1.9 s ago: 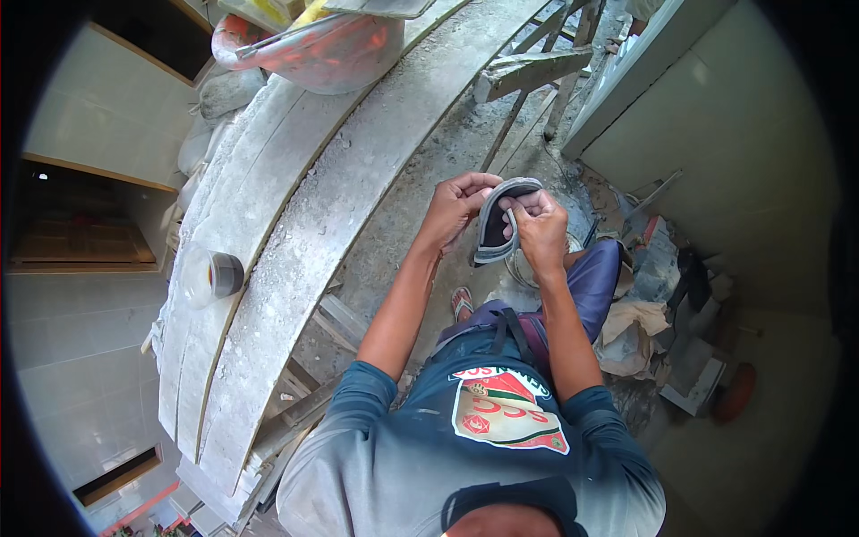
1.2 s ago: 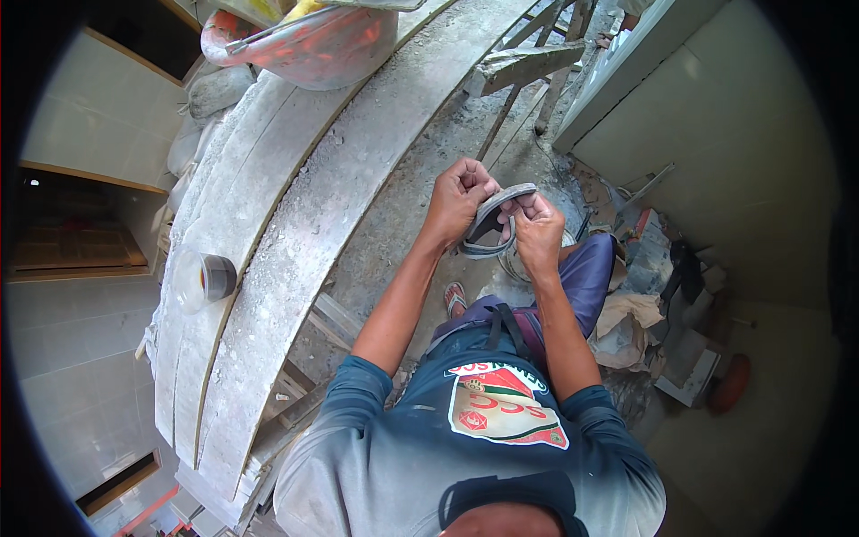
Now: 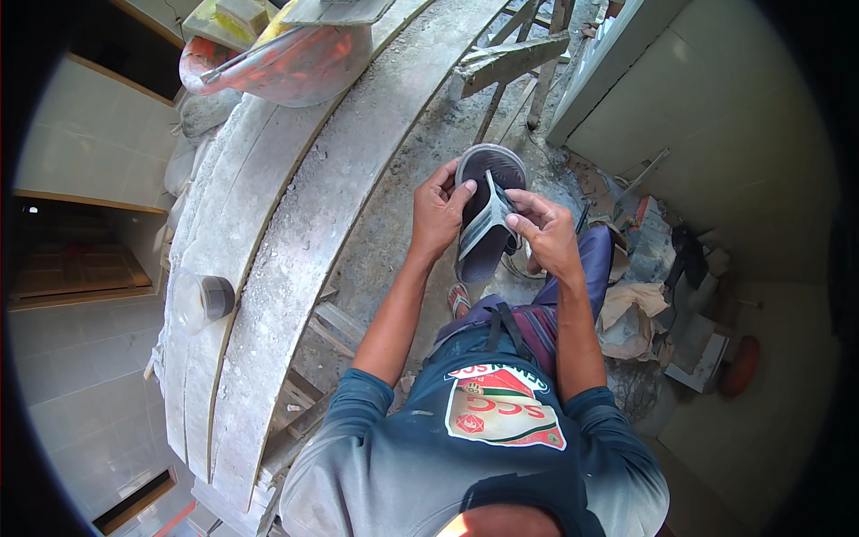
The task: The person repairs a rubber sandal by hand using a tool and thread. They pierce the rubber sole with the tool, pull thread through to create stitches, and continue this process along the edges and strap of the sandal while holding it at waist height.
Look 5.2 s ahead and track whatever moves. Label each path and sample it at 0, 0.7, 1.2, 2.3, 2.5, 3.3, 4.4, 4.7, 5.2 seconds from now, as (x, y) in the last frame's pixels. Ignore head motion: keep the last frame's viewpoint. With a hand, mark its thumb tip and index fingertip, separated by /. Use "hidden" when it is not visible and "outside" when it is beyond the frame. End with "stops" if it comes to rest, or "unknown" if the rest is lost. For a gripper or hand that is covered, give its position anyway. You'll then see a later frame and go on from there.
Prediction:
grey rubber flip-flop sandal: (486, 212) (495, 215) (494, 217) (506, 212) (512, 209) (514, 208) (503, 225) (499, 223) (502, 239)
short black cord: hidden hidden hidden hidden hidden (518, 177) (501, 185) (485, 172) (488, 162)
right hand: (508, 216)/(505, 191) (516, 196)/(516, 192) (513, 196)/(516, 193) (519, 203)/(520, 197) (525, 198)/(525, 193) (522, 201)/(527, 197) (519, 202)/(523, 180) (521, 202)/(524, 184) (530, 204)/(530, 184)

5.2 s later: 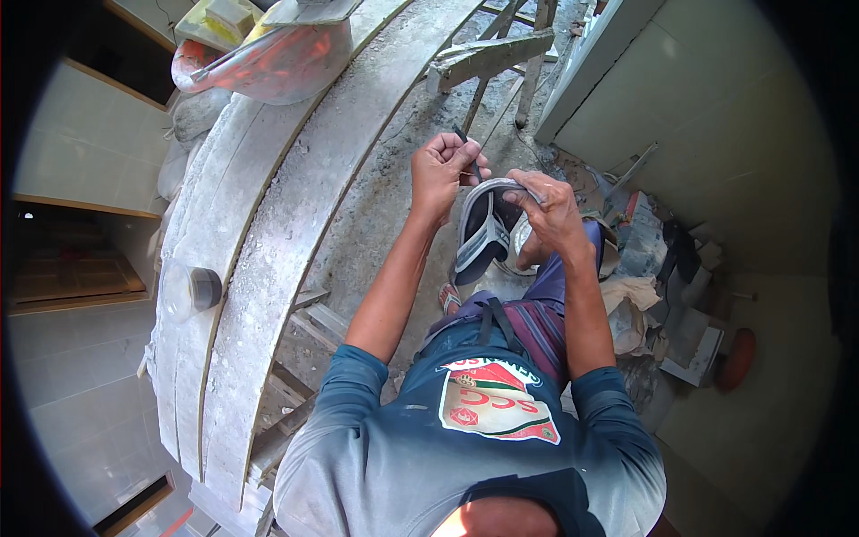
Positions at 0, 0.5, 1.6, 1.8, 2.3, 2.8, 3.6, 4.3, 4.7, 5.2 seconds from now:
grey rubber flip-flop sandal: (485, 228) (487, 234) (487, 227) (487, 224) (479, 214) stops
left hand: (475, 138)/(473, 147) (471, 130)/(471, 139) (482, 164)/(491, 173) (476, 160)/(486, 170) (459, 152)/(470, 158) stops
right hand: (511, 193)/(511, 173) (508, 200)/(503, 179) (507, 186)/(506, 165) (508, 176)/(510, 160) (485, 198)/(484, 210) (487, 193)/(474, 197) (490, 187)/(484, 200) (490, 183)/(480, 187) (492, 184)/(497, 191) (491, 187)/(484, 188)

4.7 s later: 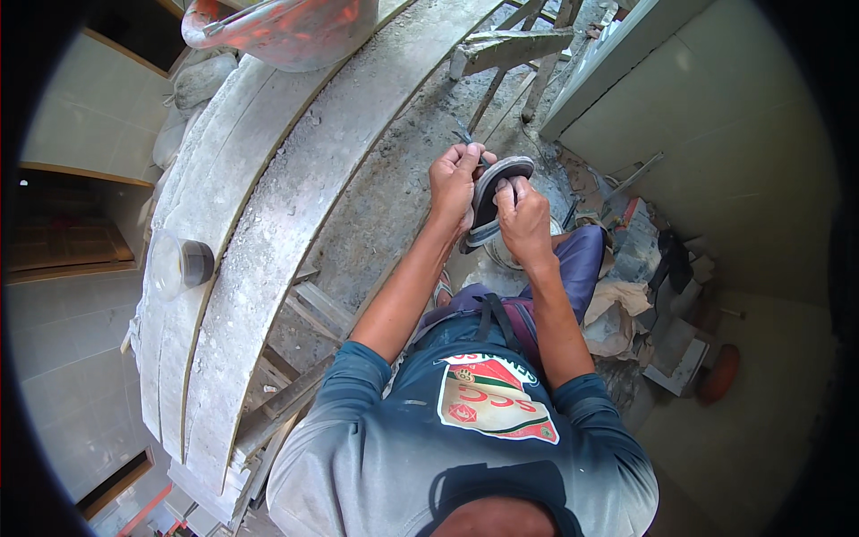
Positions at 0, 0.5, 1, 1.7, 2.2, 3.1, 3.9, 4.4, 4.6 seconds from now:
short black cord: (470, 144) (466, 145) (459, 148) (468, 150) (454, 140) (468, 135) (469, 128) (473, 134) (497, 134)
left hand: (472, 139)/(482, 145) (473, 142)/(480, 146) (463, 143)/(473, 149) (471, 149)/(480, 155) (460, 138)/(470, 147) (473, 137)/(482, 147) (472, 125)/(479, 131) (475, 132)/(480, 141) (500, 140)/(505, 151)
right hand: (504, 177)/(507, 184) (502, 179)/(494, 180) (489, 189)/(487, 189) (490, 199)/(497, 195) (488, 187)/(488, 186) (491, 181)/(493, 177) (502, 189)/(488, 197) (502, 193)/(497, 198) (551, 181)/(548, 153)

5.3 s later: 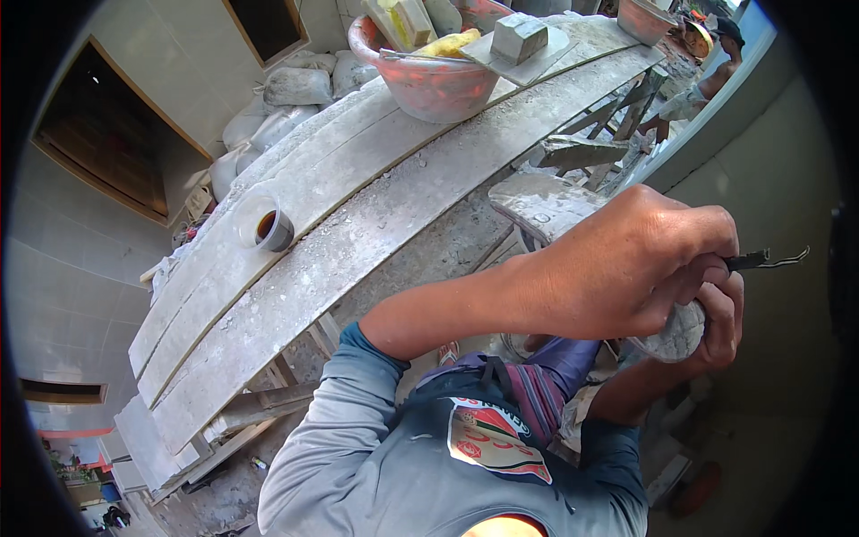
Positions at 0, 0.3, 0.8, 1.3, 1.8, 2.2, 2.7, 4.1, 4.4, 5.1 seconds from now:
grey rubber flip-flop sandal: (570, 222) (472, 181) (398, 171) (391, 170) (391, 170) (391, 170) (391, 170) hidden hidden hidden
short black cord: (742, 262) (679, 252) (415, 146) (429, 137) (422, 152) (437, 136) (433, 138) hidden hidden hidden
left hand: (691, 268)/(704, 259) (581, 260)/(648, 236) (411, 157)/(415, 162) (413, 145)/(416, 137) (410, 151)/(409, 146) (417, 160)/(422, 153) (423, 165)/(421, 150) (490, 328)/(456, 309) (486, 376)/(461, 365) (421, 414)/(408, 404)
right hand: (666, 274)/(687, 274) (580, 239)/(605, 238) (480, 197)/(454, 178) (421, 176)/(428, 167) (442, 160)/(447, 156) (430, 147)/(433, 138) (429, 150)/(436, 145) (506, 134)/(513, 128) unknown

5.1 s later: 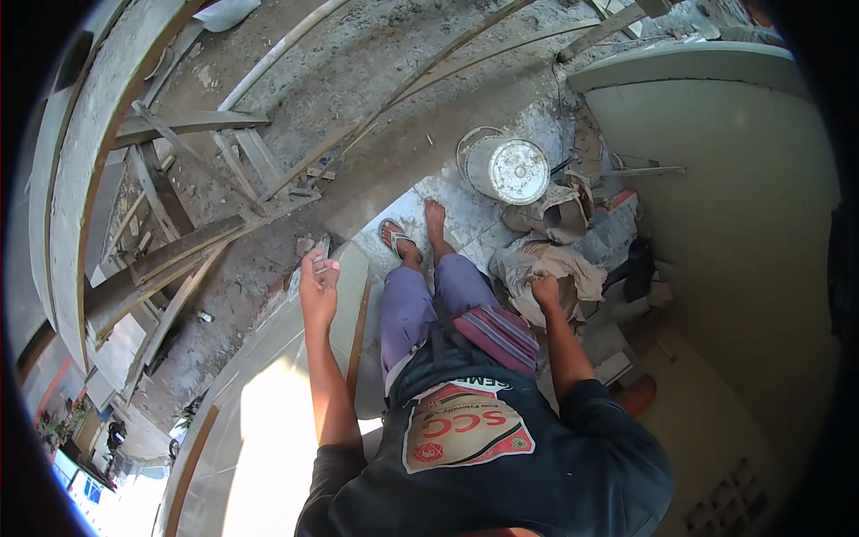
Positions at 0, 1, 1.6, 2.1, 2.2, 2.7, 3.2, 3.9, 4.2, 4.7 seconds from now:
left hand: (339, 258)/(325, 243) (441, 174)/(438, 159) (464, 179)/(460, 171) (461, 168)/(454, 165) (470, 162)/(463, 157) (554, 143)/(551, 136) (658, 164)/(657, 154) (590, 153)/(587, 150) (557, 163)/(550, 159) (565, 166)/(559, 164)
right hand: (529, 271)/(535, 270) (526, 251)/(526, 250) (499, 235)/(496, 237) (473, 228)/(473, 228) (477, 232)/(478, 232) (502, 255)/(503, 255) (546, 249)/(546, 250) (595, 188)/(594, 190) (616, 185)/(613, 187) (646, 178)/(651, 183)

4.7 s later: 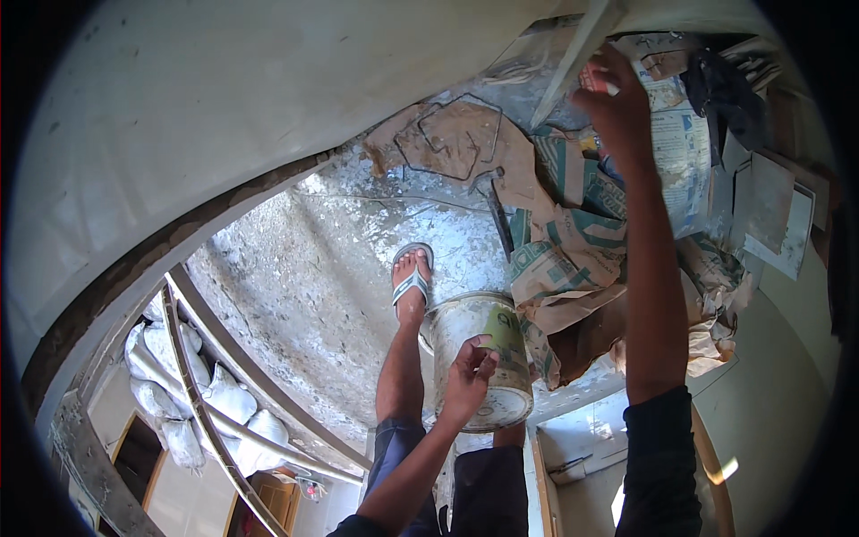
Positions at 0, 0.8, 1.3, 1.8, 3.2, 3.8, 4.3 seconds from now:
long white trim strip: (574, 60) (686, 88) (617, 56) (609, 65) (605, 52) stops
small metal nail: hidden hidden hidden hidden (469, 336) outside outside
left hand: (496, 350)/(490, 336) (487, 347)/(484, 334) (484, 344)/(482, 331) (488, 344)/(486, 332) (442, 384)/(430, 360) outside outside
right hand: (576, 75)/(589, 52) (678, 82)/(684, 72) (638, 31)/(646, 28) (652, 45)/(666, 38) (483, 353)/(470, 337) outside outside

